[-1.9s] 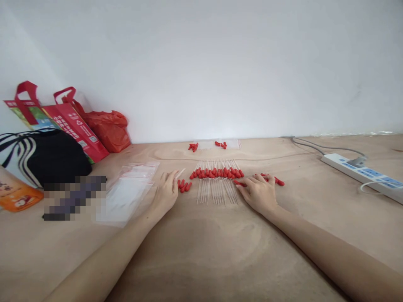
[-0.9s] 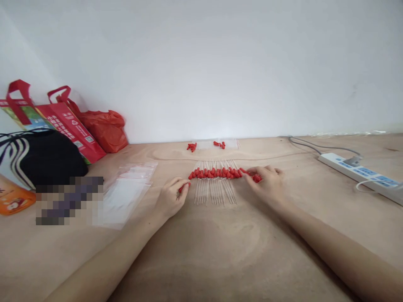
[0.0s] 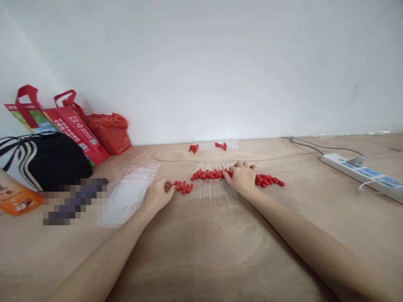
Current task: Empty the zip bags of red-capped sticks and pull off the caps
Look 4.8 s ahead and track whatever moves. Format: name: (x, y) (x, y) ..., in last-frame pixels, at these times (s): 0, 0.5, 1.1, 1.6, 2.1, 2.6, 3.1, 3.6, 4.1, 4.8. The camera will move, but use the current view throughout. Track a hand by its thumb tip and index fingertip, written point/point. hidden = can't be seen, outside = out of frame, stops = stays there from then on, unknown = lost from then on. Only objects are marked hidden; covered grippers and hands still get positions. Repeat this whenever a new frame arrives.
red rubber cap: (230, 174) (234, 171) (230, 201) (229, 206) (241, 193) (241, 191) (226, 201) (177, 180) (177, 186) hidden
clear glass stick: hidden hidden (219, 202) (219, 206) (199, 194) stops
left hand: (173, 186)/(173, 186) (168, 183)/(170, 178) (218, 205)/(222, 200) (217, 206)/(220, 208) (199, 195)/(203, 190) (195, 191)/(201, 186) (213, 202)/(215, 194) (180, 181)/(180, 180) (181, 182)/(180, 185) (186, 185)/(186, 183)
right hand: (226, 170)/(230, 173) (233, 167)/(233, 169) (234, 203)/(229, 200) (231, 207)/(229, 207) (241, 196)/(240, 196) (243, 194)/(241, 190) (231, 203)/(232, 201) (228, 199)/(229, 198) (239, 177)/(240, 176) (242, 171)/(241, 172)

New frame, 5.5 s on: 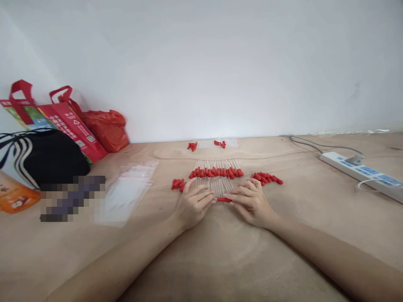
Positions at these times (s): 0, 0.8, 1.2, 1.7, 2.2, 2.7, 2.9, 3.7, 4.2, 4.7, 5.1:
red rubber cap: (224, 200) (224, 205) (238, 198) (241, 187) (269, 166) (273, 173) (273, 174) hidden hidden hidden hidden
clear glass stick: (213, 200) (215, 206) (202, 198) (195, 180) (195, 192) (197, 193) hidden hidden hidden hidden hidden
red rubber cap: hidden hidden hidden hidden (240, 173) (240, 173) (240, 173) (239, 172) (246, 172) (226, 201) (225, 202)
clear glass stick: hidden hidden hidden hidden hidden hidden (236, 163) (234, 164) (239, 165) (215, 200) (215, 203)
left hand: (214, 200)/(217, 199) (214, 204)/(216, 205) (204, 199)/(206, 200) (188, 188)/(196, 178) (195, 190)/(200, 188) (198, 193)/(199, 189) (198, 194)/(200, 191) (201, 196)/(205, 191) (200, 194)/(203, 187) (211, 202)/(215, 196) (212, 201)/(212, 202)
right hand: (231, 204)/(222, 197) (229, 207)/(226, 206) (239, 201)/(236, 201) (246, 189)/(241, 185) (270, 170)/(273, 172) (274, 168)/(278, 176) (273, 167)/(275, 173) (239, 169)/(243, 174) (243, 172)/(245, 177) (228, 201)/(231, 203) (225, 203)/(224, 200)

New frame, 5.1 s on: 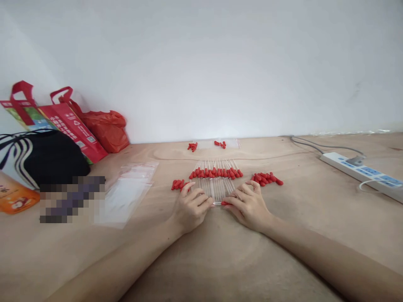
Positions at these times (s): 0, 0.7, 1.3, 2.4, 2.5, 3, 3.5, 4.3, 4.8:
red rubber cap: (225, 203) (250, 181) (275, 170) (276, 176) hidden hidden hidden hidden hidden
clear glass stick: (215, 204) (194, 179) (196, 193) (196, 192) hidden hidden hidden hidden hidden
red rubber cap: hidden hidden (189, 173) (189, 173) (189, 173) (189, 173) (179, 170) (209, 197) (208, 201)
clear glass stick: hidden hidden hidden (193, 165) (193, 165) (193, 165) (186, 164) (218, 198) (219, 203)
left hand: (212, 202)/(212, 203) (186, 190)/(194, 179) (197, 192)/(200, 192) (195, 197)/(198, 199) (197, 198)/(199, 199) (191, 189)/(193, 190) (182, 167)/(180, 169) (213, 201)/(213, 195) (209, 204)/(210, 204)
right hand: (225, 204)/(224, 201) (250, 185)/(247, 183) (273, 167)/(279, 170) (269, 184)/(274, 183) (268, 179)/(272, 180) (240, 167)/(242, 171) (229, 185)/(233, 190) (224, 199)/(222, 199) (225, 203)/(225, 205)

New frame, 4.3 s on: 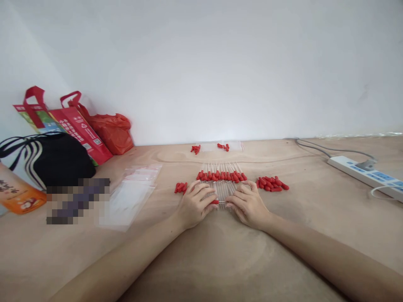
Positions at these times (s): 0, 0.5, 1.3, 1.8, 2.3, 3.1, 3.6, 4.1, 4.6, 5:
red rubber cap: (215, 202) (213, 206) (181, 182) (180, 184) hidden hidden hidden hidden hidden hidden
clear glass stick: (223, 202) (223, 207) (240, 190) (239, 197) hidden hidden hidden hidden hidden hidden
red rubber cap: hidden hidden hidden (201, 176) (202, 173) (214, 201) (217, 204) (219, 209) (217, 209) (182, 175)
clear glass stick: hidden hidden hidden hidden (204, 166) (230, 199) (227, 204) (228, 209) (229, 210) (246, 183)
left hand: (217, 205)/(218, 198) (214, 208)/(214, 208) (183, 181)/(184, 174) (185, 178)/(186, 177) (203, 174)/(197, 174) (210, 199)/(209, 201) (218, 207)/(220, 201) (217, 209)/(217, 210) (214, 208)/(216, 212) (180, 180)/(184, 173)
right hand: (228, 203)/(226, 203) (230, 208)/(229, 209) (243, 189)/(238, 188) (231, 204)/(231, 189) (233, 204)/(234, 190) (235, 202)/(233, 184) (232, 205)/(231, 204) (235, 209)/(234, 209) (237, 212)/(239, 214) (252, 190)/(246, 187)

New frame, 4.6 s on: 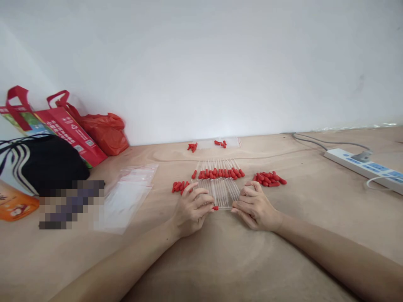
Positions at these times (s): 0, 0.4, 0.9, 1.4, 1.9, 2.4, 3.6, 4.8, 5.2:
red rubber cap: (215, 208) (178, 174) (180, 182) hidden hidden hidden hidden hidden hidden
clear glass stick: (227, 208) (243, 180) (241, 193) hidden hidden hidden hidden hidden hidden
red rubber cap: (194, 174) (194, 174) (194, 174) (194, 174) (191, 168) (213, 200) (218, 209) (165, 179) (163, 183)
clear glass stick: (198, 165) (198, 165) (198, 165) (198, 165) (196, 162) (228, 199) (226, 209) (247, 182) (243, 193)
left hand: (211, 207)/(214, 210) (176, 179)/(180, 173) (183, 184)/(180, 183) (185, 173)/(181, 174) (192, 169)/(187, 175) (209, 201)/(209, 201) (216, 209)/(216, 210) (170, 178)/(170, 174) (173, 180)/(169, 181)
right hand: (235, 209)/(237, 212) (250, 187)/(243, 184) (242, 189)/(240, 185) (237, 196)/(237, 188) (247, 186)/(244, 185) (235, 205)/(232, 191) (233, 207)/(228, 206) (253, 184)/(249, 184) (244, 190)/(243, 188)

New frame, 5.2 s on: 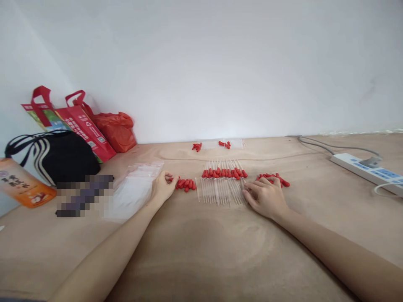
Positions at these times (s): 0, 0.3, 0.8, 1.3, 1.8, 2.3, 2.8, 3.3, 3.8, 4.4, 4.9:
red rubber cap: hidden hidden (205, 173) (209, 172) (209, 170) (214, 192) (218, 197) (220, 203) (209, 200) (173, 179) (178, 182)
clear glass stick: hidden hidden (208, 164) (210, 164) (211, 164) (226, 186) (229, 197) (228, 204) (234, 201) (250, 181) (247, 192)
left hand: (178, 177)/(174, 177) (173, 174)/(174, 179) (178, 174)/(177, 174) (217, 176)/(211, 174) (213, 171)/(210, 173) (210, 196)/(211, 194) (220, 204)/(222, 194) (221, 203)/(220, 204) (210, 200)/(211, 201) (176, 181)/(173, 180) (186, 179)/(184, 179)
right hand: (246, 189)/(245, 187) (243, 193)/(243, 188) (243, 191)/(243, 189) (246, 188)/(248, 189) (246, 187)/(247, 189) (237, 199)/(233, 185) (232, 199)/(230, 197) (233, 202)/(232, 203) (242, 202)/(240, 202) (257, 185)/(253, 184) (249, 191)/(247, 190)

